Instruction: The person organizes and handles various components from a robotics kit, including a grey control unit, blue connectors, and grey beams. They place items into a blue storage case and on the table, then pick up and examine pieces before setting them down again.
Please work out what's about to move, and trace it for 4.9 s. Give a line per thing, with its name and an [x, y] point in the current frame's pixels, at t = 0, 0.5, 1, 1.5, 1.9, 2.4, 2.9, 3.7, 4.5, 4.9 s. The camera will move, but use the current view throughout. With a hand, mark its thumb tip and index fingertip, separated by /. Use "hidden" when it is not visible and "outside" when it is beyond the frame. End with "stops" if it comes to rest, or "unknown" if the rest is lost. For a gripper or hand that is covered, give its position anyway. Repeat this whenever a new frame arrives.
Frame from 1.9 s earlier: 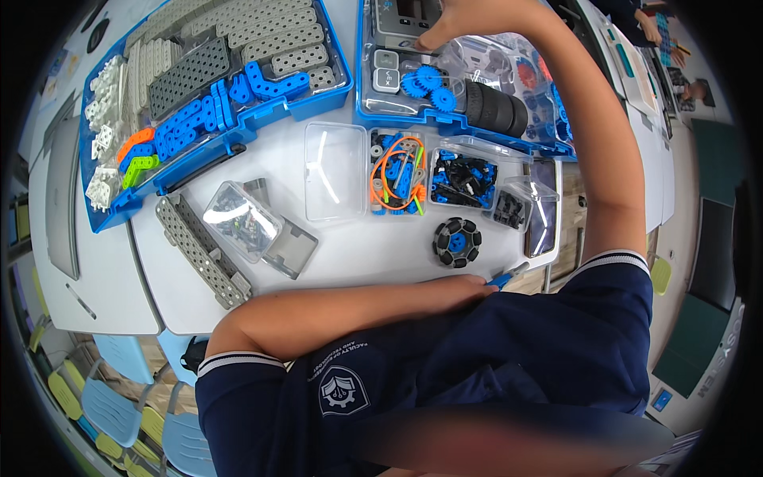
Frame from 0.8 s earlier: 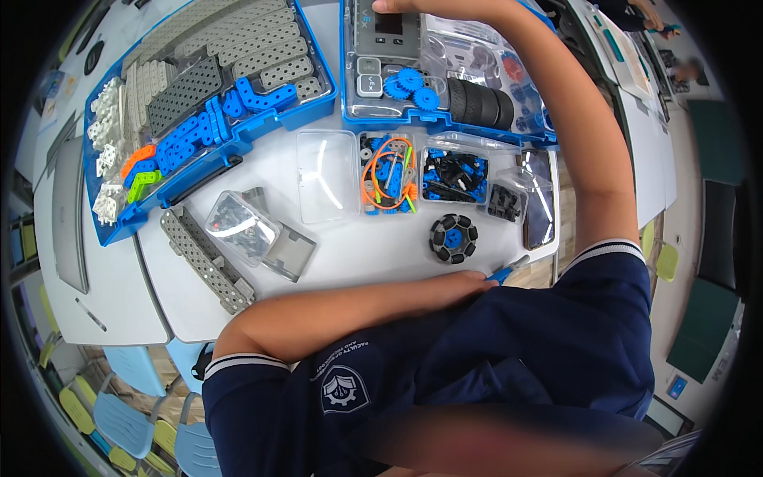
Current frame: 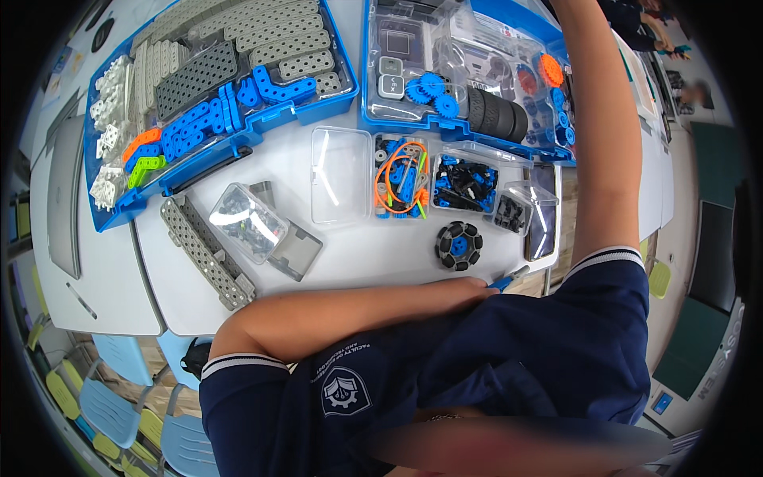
grey robot control unit: [416, 22] [420, 21] [411, 25] [409, 27] [403, 28] [398, 27] [402, 23] [402, 23] [409, 21] [447, 57]
right hand: outside outside outside outside [425, 18]/[417, 8] [418, 22]/[409, 13] [428, 13]/[400, 1] outside outside outside

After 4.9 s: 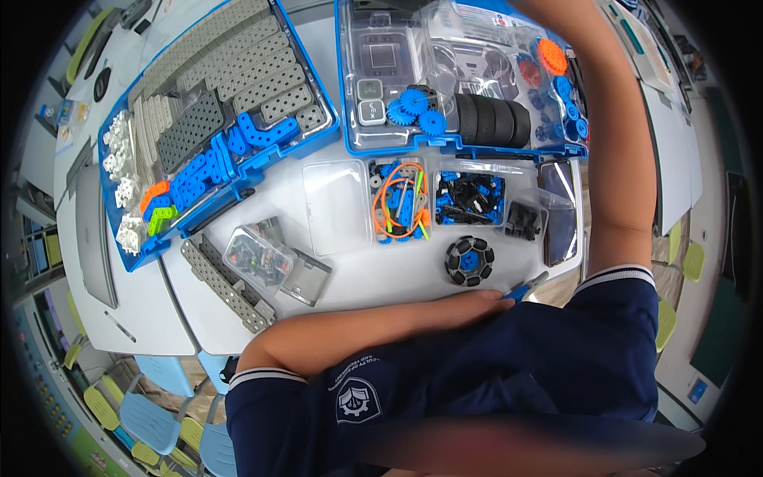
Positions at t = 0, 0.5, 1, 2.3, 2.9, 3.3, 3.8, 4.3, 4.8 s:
grey robot control unit: [426, 71] [510, 188] [382, 308] [366, 292] stops
small clear box of pins: [259, 259] [259, 259] [259, 259] [259, 259] [259, 259] [259, 259] [199, 276] [205, 294] [210, 309]
right hand: outside [557, 240]/[581, 183] [421, 356]/[405, 346] [495, 220]/[469, 201] [390, 11]/outside [291, 134]/[256, 108] [214, 293]/[182, 276] [208, 314]/[195, 303] outside

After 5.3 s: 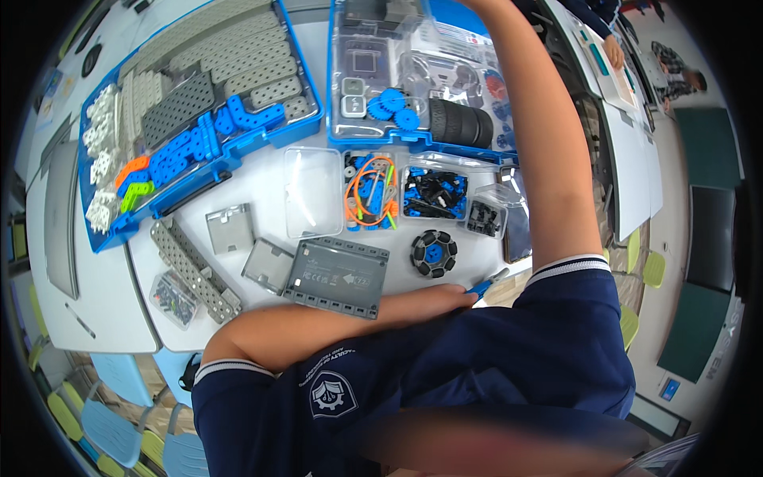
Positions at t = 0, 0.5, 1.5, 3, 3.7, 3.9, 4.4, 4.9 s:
grey motor block: hidden outside [278, 165] [455, 315] [448, 318] [445, 322] [450, 323] [453, 321]
left hand: [477, 294]/[468, 315] [467, 295]/[463, 314] [464, 299]/[461, 313] [462, 277]/[478, 287] [469, 290]/[467, 311] [468, 296]/[464, 317] [480, 297]/[471, 313] [483, 314]/[476, 310]
right hand: outside [337, 21]/outside [308, 212]/[286, 182] [466, 337]/[453, 308] [508, 275]/[508, 274] [492, 289]/[477, 301] [546, 240]/[546, 229] [504, 292]/[503, 266]

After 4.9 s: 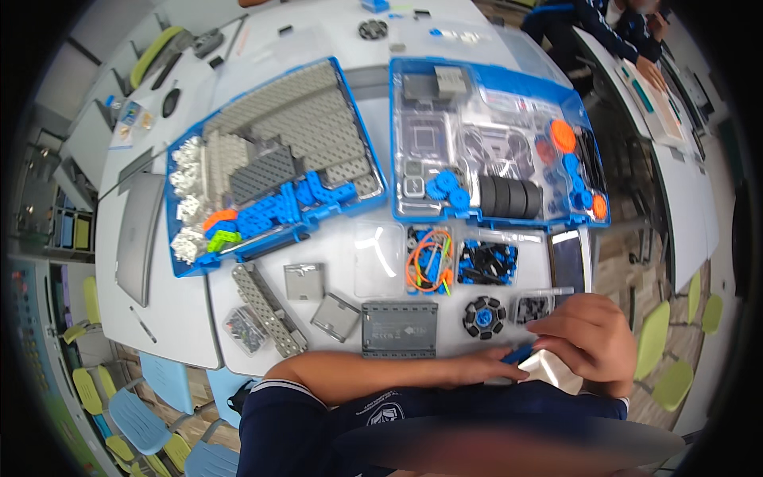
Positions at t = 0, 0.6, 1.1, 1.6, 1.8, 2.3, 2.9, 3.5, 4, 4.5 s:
black omni wheel: [373, 30] [373, 30] [373, 30] [373, 30] [373, 30] [373, 30] [457, 79] [563, 180] [545, 195] [542, 200]
left hand: [526, 374]/[523, 371] [528, 363]/[524, 365] [527, 362]/[525, 365] [525, 358]/[519, 366] [523, 361]/[518, 367] [524, 363]/[523, 363] [520, 369]/[519, 365] [516, 374]/[507, 374] [524, 375]/[508, 375] [536, 377]/[516, 375]

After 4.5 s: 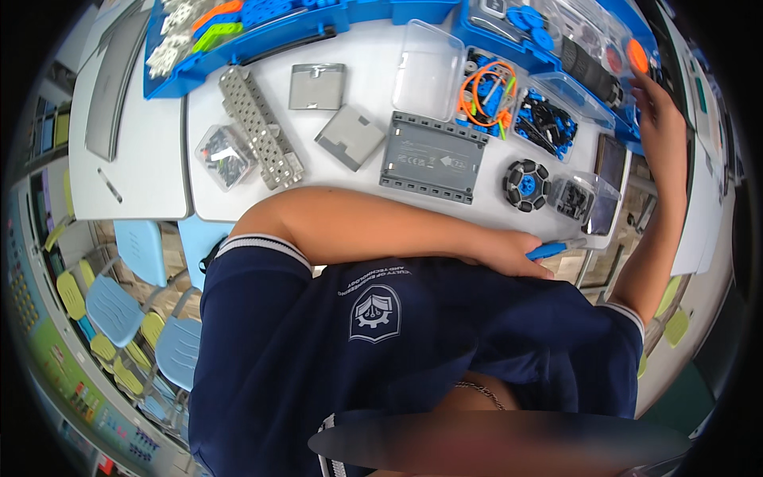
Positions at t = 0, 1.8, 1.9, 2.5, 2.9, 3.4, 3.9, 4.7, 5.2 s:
left hand: [552, 282]/[529, 271] [544, 256]/[531, 281] stops
right hand: [640, 91]/[633, 66] outside outside outside outside outside outside outside outside

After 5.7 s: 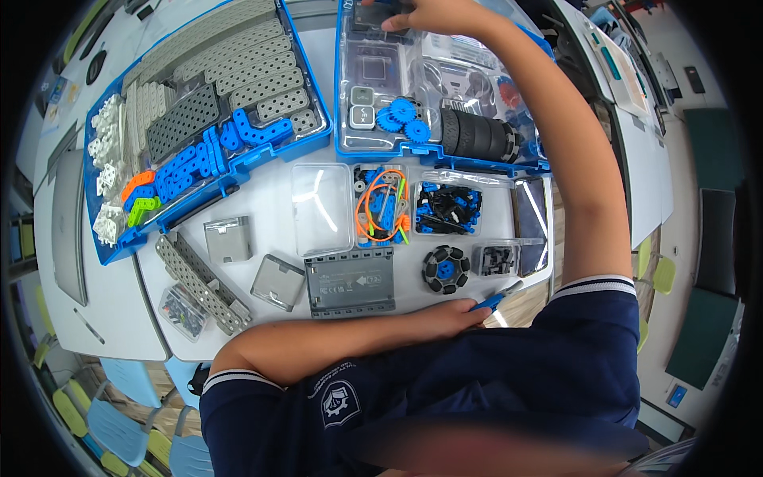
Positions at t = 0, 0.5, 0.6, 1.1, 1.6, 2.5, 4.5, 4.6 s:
right hand: [387, 27]/[375, 4] [382, 97]/[370, 82] [377, 99]/[368, 85] [374, 99]/[371, 89] [366, 91]/[360, 91] [395, 17]/[401, 2] [386, 311]/[381, 300] [384, 315]/[377, 305]

